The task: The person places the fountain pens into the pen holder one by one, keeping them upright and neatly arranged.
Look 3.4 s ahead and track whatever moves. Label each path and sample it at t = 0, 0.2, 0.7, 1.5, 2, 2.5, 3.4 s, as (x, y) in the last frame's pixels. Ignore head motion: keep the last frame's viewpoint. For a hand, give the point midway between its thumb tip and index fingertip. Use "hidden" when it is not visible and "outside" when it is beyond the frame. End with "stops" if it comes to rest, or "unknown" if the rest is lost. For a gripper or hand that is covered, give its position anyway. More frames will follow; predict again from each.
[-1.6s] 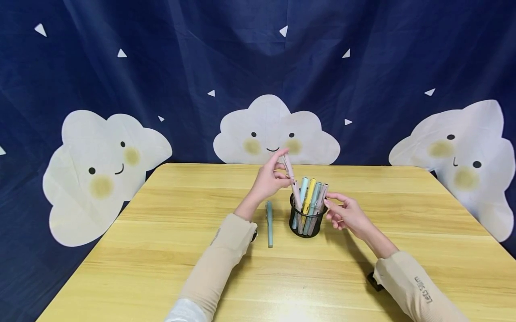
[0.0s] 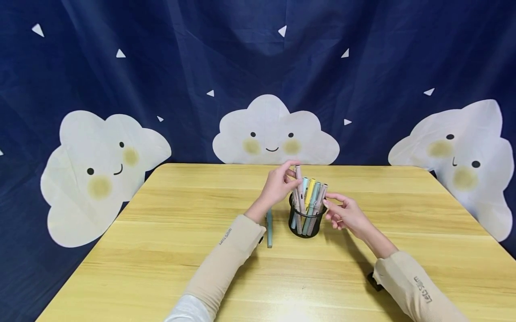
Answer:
pale pink fountain pen: (301, 195) (301, 197) (302, 203) (304, 206) stops
left hand: (301, 172) (302, 175) (304, 180) (303, 185) (299, 181) (295, 182) (289, 185)

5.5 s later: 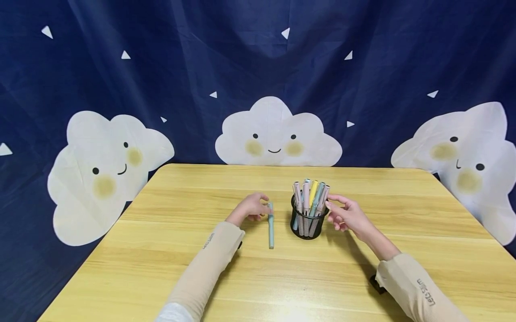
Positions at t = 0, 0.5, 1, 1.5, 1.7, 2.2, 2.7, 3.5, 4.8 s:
teal fountain pen: (271, 225) (271, 225) (268, 225) (267, 224) (268, 222) (267, 220) (268, 215) (273, 204) (297, 185)
left hand: (270, 206) (272, 209) (272, 211) (272, 210) (273, 208) (272, 204) (272, 200) (275, 187) (292, 164)

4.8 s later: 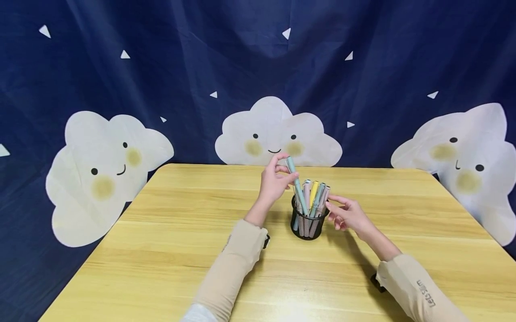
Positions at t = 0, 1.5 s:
teal fountain pen: (298, 186) (303, 210)
left hand: (293, 165) (302, 188)

